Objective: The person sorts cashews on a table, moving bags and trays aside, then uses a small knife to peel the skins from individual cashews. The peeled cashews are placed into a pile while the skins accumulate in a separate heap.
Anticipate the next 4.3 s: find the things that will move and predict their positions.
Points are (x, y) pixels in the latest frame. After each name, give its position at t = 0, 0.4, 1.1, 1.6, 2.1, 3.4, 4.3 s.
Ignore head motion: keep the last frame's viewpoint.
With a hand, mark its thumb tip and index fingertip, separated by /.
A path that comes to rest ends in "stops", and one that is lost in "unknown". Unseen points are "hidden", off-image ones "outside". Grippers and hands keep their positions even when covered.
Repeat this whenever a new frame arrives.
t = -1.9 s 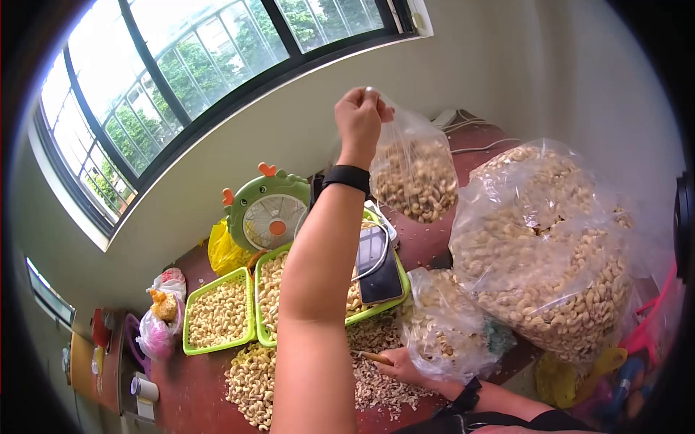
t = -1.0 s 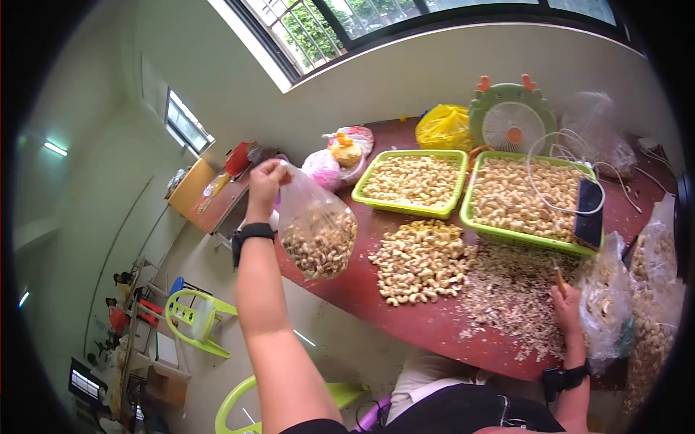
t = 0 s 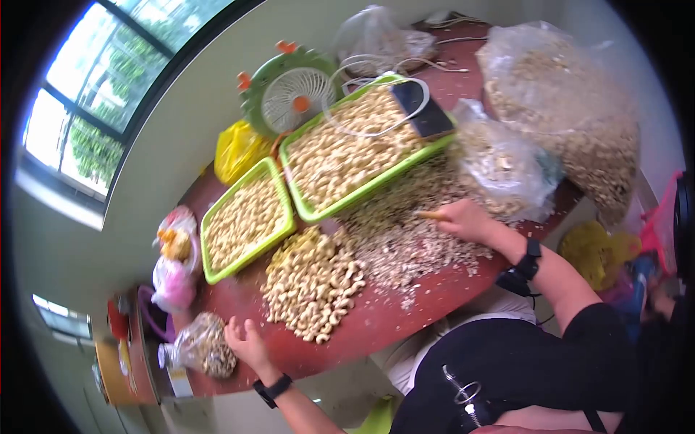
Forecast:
clear green-printed bag of cashew pieces: (503, 165) (503, 165) (503, 165) (503, 165) (512, 174) (235, 308) (231, 327)
small wooden-handled knife: (431, 215) (415, 232) (330, 286) (366, 215) (555, 143) (562, 123) hidden
left hand: (251, 322)/(233, 318) (429, 250)/(417, 235) (339, 284)/(348, 273) (330, 274)/(331, 268) (512, 156)/(507, 126) (143, 295)/(146, 288) (267, 394)/(260, 388)
right hand: (437, 226)/(439, 222) (424, 244)/(425, 240) (349, 284)/(351, 285) (388, 220)/(389, 228) (572, 154)/(557, 169) (569, 134)/(554, 134) (487, 126)/(476, 132)

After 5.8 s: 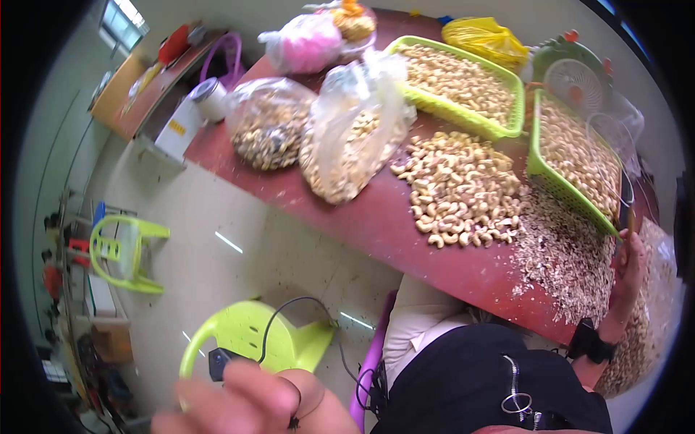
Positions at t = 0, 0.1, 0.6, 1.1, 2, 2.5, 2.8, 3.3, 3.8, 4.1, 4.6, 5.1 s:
small clear bag of dark-spotted cashews: (267, 125) (267, 125) (267, 125) (268, 103) (262, 131) (261, 129) (264, 117) stops
clear green-printed bag of cashew pieces: (351, 130) (351, 130) (373, 124) (356, 136) (356, 136) (356, 136) (356, 136) (374, 120) (358, 137) (349, 146) (362, 136) (369, 145)
small wooden-handled knife: (631, 219) (621, 223) (594, 226) (595, 230) (588, 214) (588, 238) (586, 234) (578, 238) (582, 251) (579, 249) (577, 254) (576, 266)
right hand: (637, 236)/(625, 233) (628, 242)/(616, 241) (602, 237)/(590, 244) (603, 243)/(592, 251) (597, 227)/(588, 240) (595, 250)/(589, 263) (595, 245)/(590, 259) (585, 246)/(583, 260) (589, 261)/(585, 273) (586, 259)/(583, 269) (584, 264)/(582, 275) (583, 273)/(579, 283)

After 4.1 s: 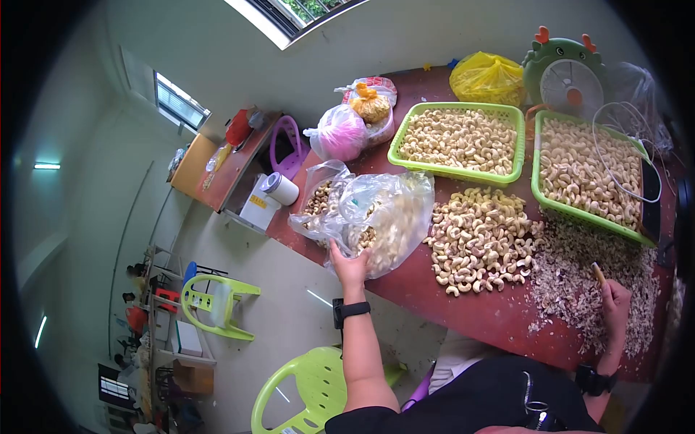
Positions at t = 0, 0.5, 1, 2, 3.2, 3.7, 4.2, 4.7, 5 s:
small wooden-handled knife: (598, 273) (593, 280) (593, 293) (553, 280) (571, 271) (571, 272) (567, 273) stops
handful of cashew pieces: hidden hidden hidden hidden (517, 236) (532, 223) stops
left hand: (365, 248)/(331, 237) (434, 216)/(420, 190) (418, 240)/(418, 230) (529, 273)/(531, 259) (513, 235)/(515, 236) (530, 226)/(527, 224) (527, 224)/(531, 216) (525, 238)/(521, 231) (531, 235)/(533, 222)
right hand: (605, 283)/(606, 294) (600, 290)/(602, 301) (599, 300)/(599, 311) (561, 292)/(558, 296) (576, 285)/(572, 293) (577, 284)/(573, 294) (573, 286)/(570, 294) stops

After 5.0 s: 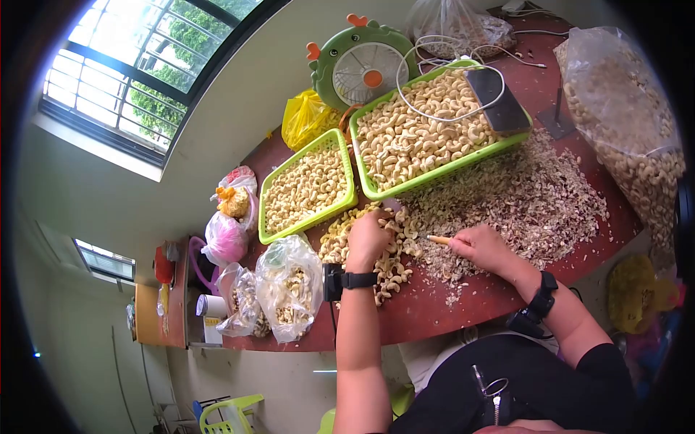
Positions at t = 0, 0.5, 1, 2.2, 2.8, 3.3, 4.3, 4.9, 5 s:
small wooden-handled knife: (439, 240) (439, 237) (437, 235) (440, 228) (440, 226) (442, 226) (440, 232) stops
handful of cashew pieces: (383, 221) hidden hidden hidden (304, 278) hidden hidden hidden hidden
left hand: (390, 231)/(387, 218) (376, 222)/(375, 229) (383, 238)/(378, 237) (418, 235)/(414, 231) (294, 267)/(301, 266) (265, 284)/(266, 282) (389, 274)/(385, 273) (267, 298)/(263, 294) (275, 298)/(271, 293)
right hand: (452, 246)/(460, 251) (451, 243)/(462, 250) (451, 241)/(460, 248) (452, 234)/(463, 244) (453, 231)/(462, 241) (454, 230)/(463, 240) (452, 236)/(465, 245) stops

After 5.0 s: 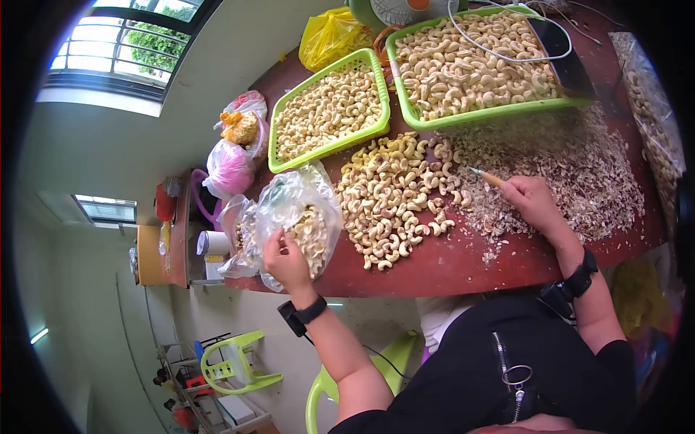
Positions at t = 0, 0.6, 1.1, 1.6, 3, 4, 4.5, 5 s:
small wooden-handled knife: (490, 178) (489, 182) (479, 197) (442, 207) (447, 201) (463, 189) (457, 199) (448, 209)
single cashew with skin patches: hidden hidden hidden (439, 218) (439, 208) (433, 211) (434, 203) (425, 205)
left hand: (287, 238)/(283, 231) (413, 231)/(408, 227) (401, 232)/(398, 214) (438, 224)/(446, 211) (440, 214)/(440, 206) (436, 212)/(431, 195) (431, 214)/(429, 200) (423, 210)/(422, 200)
right hand: (505, 187)/(513, 198) (504, 191)/(511, 201) (494, 203)/(497, 219) (457, 213)/(457, 223) (462, 208)/(465, 214) (472, 194)/(479, 209) (467, 204)/(472, 215) (462, 216)/(467, 219)

